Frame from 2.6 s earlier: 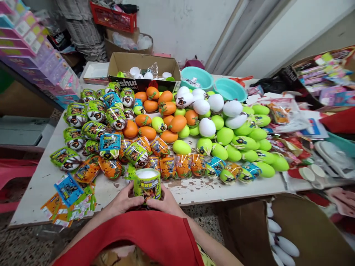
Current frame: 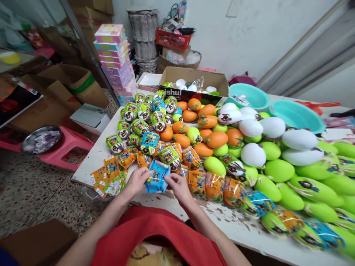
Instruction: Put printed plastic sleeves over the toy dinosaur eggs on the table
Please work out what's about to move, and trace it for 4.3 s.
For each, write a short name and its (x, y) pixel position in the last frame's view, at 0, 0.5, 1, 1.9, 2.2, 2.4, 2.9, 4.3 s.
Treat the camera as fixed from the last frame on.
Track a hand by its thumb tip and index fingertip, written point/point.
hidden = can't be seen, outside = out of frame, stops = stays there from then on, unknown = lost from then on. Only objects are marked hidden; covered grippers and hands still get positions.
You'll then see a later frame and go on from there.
blue printed plastic sleeve: (158, 177) (172, 175) (177, 172) (181, 161) (177, 164) (177, 165) (173, 164) (178, 180)
lime green dinosaur egg: (215, 166) (215, 166) (215, 166) (215, 166) (215, 166) (213, 164) (227, 166) (172, 198)
left hand: (153, 172)/(151, 178) (165, 167)/(163, 169) (177, 168)/(179, 170) (172, 152)/(180, 154) (173, 160)/(175, 156) (172, 161)/(175, 158) (171, 159)/(173, 158) (176, 187)/(179, 180)
right hand: (164, 175)/(164, 180) (179, 172)/(179, 180) (181, 173)/(180, 176) (209, 165)/(208, 166) (220, 168)/(222, 165) (212, 167)/(218, 159) (225, 167)/(234, 158) (188, 190)/(178, 180)

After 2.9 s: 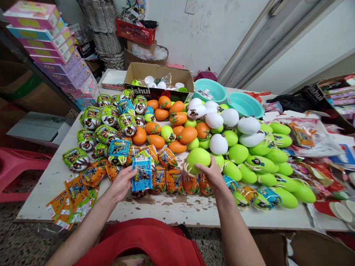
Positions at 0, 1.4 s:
blue printed plastic sleeve: (142, 174) (147, 193)
lime green dinosaur egg: (198, 160) (146, 212)
left hand: (140, 169)/(144, 166) (144, 204)/(150, 191)
right hand: (194, 164)/(202, 153) (157, 202)/(149, 191)

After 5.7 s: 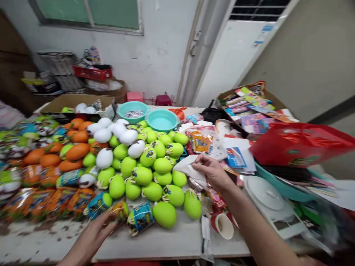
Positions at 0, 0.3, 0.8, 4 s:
white paper tissue: (191, 170) (152, 197) (61, 211) outside
left hand: (126, 208)/(126, 199) (131, 204)/(140, 191) (42, 214)/(60, 205) outside
right hand: (192, 164)/(197, 164) (153, 184)/(162, 179) (67, 215)/(85, 200) outside

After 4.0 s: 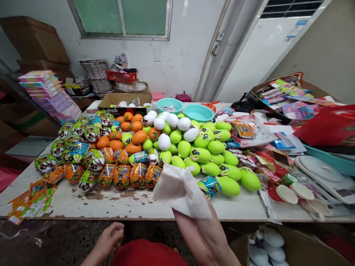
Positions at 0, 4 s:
left hand: (126, 226)/(125, 230) (158, 211)/(156, 208)

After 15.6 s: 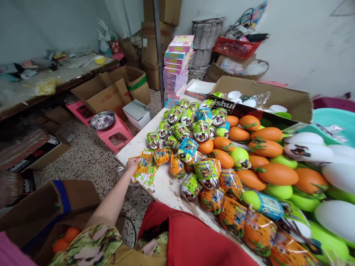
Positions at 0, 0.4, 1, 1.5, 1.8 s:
orange printed plastic sleeve: (145, 162) (142, 159) (163, 171) (216, 188) (222, 184)
left hand: (141, 160)/(138, 160) (141, 160)/(138, 159) (159, 161)/(159, 168) (212, 176)/(206, 183) (220, 172)/(215, 177)

